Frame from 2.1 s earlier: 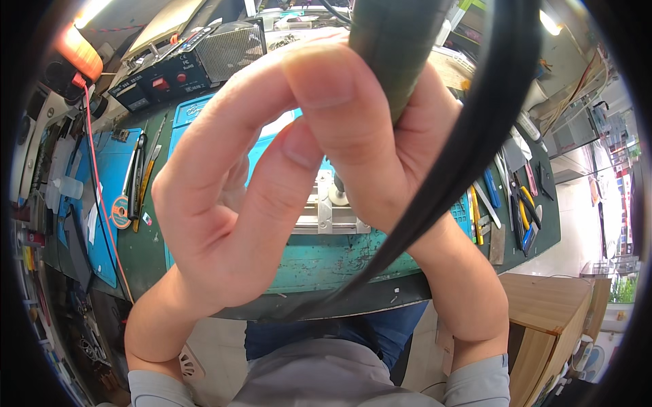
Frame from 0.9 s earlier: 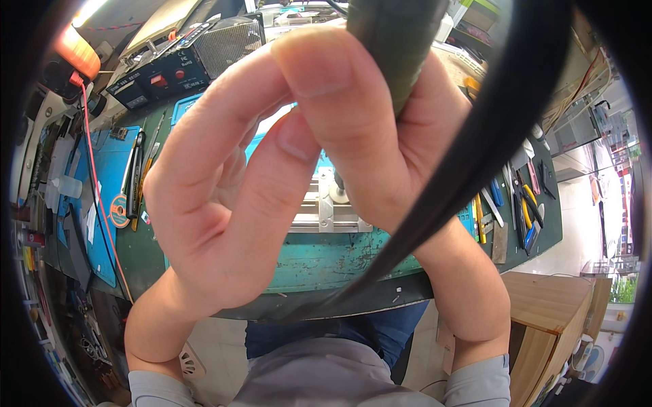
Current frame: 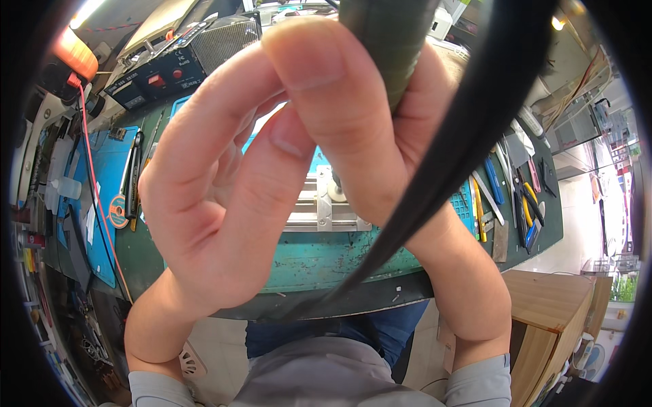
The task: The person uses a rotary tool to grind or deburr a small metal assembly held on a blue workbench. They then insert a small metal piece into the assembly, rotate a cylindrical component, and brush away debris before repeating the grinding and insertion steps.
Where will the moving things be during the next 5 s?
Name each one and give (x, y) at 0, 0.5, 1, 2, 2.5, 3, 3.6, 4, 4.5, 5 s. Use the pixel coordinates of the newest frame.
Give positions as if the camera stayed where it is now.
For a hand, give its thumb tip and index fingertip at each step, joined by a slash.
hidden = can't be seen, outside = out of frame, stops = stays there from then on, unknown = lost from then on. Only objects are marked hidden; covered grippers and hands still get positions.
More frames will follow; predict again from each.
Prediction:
green corded rotary tool: (389, 57) (387, 57) (386, 60) (387, 55) (390, 54) (393, 42) (388, 48) stops
right hand: (246, 80)/(284, 58) (244, 85)/(283, 59) (251, 86)/(280, 60) (261, 82)/(281, 54) (256, 87)/(278, 56) (256, 87)/(269, 55) (255, 102)/(266, 50) (251, 102)/(266, 44) (309, 78)/(317, 46) (313, 73)/(321, 48)

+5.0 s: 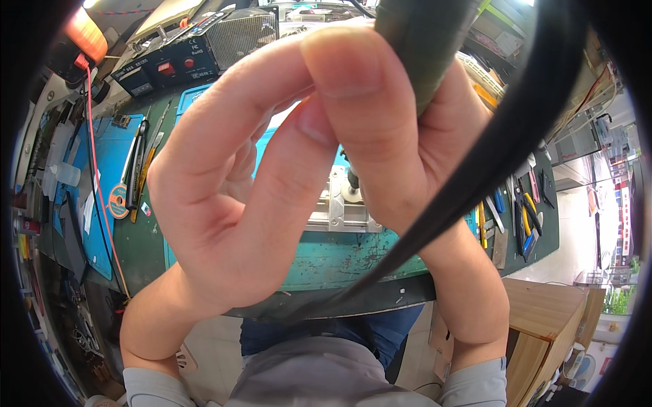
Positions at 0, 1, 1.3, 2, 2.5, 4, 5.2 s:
green corded rotary tool: (420, 59) (505, 85) (525, 106) (520, 107) (492, 107) (451, 171) (434, 168)
small silver metal vise: (333, 206) (333, 206) (339, 200) (326, 201) (334, 214) (319, 220) hidden
left hand: (229, 137)/(226, 58) (315, 204)/(324, 108) (314, 239)/(339, 171) (326, 247)/(323, 149) (310, 249)/(342, 173) (290, 247)/(343, 194) unknown
right hand: (348, 73)/(352, 49) (595, 69)/(511, 34) unknown

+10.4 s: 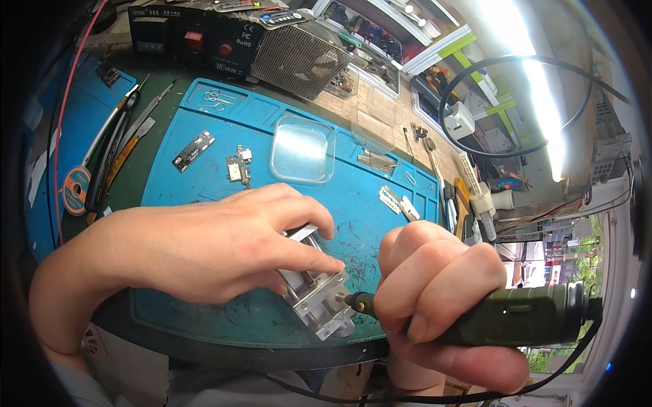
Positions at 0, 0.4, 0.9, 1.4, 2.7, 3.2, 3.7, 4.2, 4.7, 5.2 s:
right hand: (517, 399)/(419, 325) (515, 395)/(419, 324) (474, 382)/(410, 328) (430, 368)/(401, 333) (410, 379)/(390, 336) (404, 375)/(383, 336) (425, 389)/(389, 333) (403, 372)/(384, 337) (410, 379)/(382, 339) (405, 383)/(404, 355)

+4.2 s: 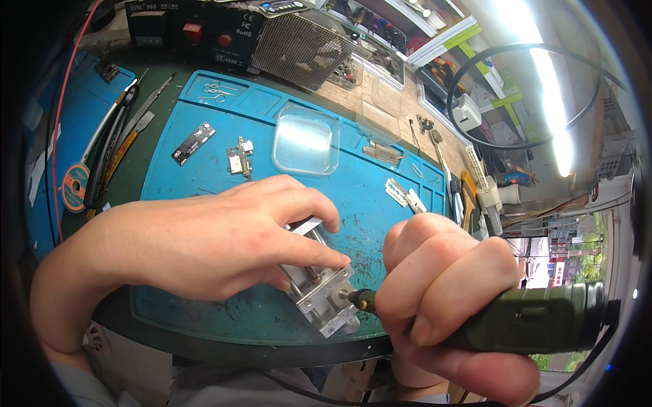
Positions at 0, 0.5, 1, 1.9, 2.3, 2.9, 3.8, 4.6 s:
green corded rotary tool: (489, 321) (488, 320) (494, 330) (522, 226) (507, 213) (511, 214) (512, 214) (518, 223)
small silver metal vise: (317, 283) (317, 283) (316, 283) (307, 278) (299, 278) (309, 279) (289, 284) (289, 276)
right hand: (411, 375)/(392, 337) (419, 383)/(389, 339) (413, 386)/(412, 356) (578, 240)/(534, 185) (569, 222)/(531, 180) (569, 220)/(527, 182) (564, 218)/(518, 182) (575, 227)/(523, 186)

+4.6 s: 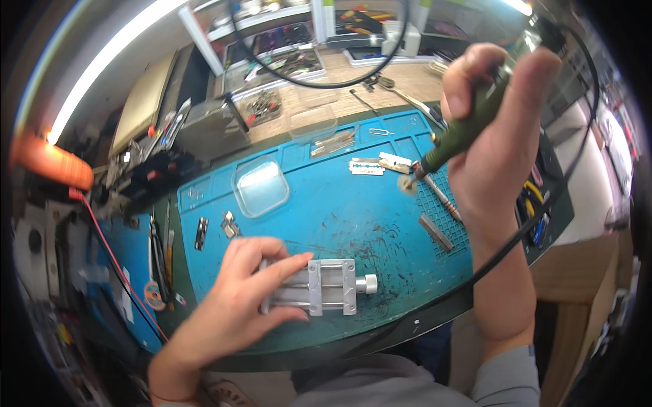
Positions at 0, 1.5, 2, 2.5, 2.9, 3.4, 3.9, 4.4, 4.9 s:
green corded rotary tool: (473, 117) (358, 288) (315, 293) (306, 292) (304, 291) (299, 292) (367, 286) (379, 281) (380, 282)
left hand: (298, 321)/(307, 261) (298, 296)/(315, 224) stops
right hand: (549, 60)/(453, 70) outside/(331, 288) outside/(315, 292) outside/(307, 295) (283, 405)/(309, 291) outside/(304, 293) (320, 330)/(323, 319) (308, 322)/(358, 337) (306, 324)/(347, 351)

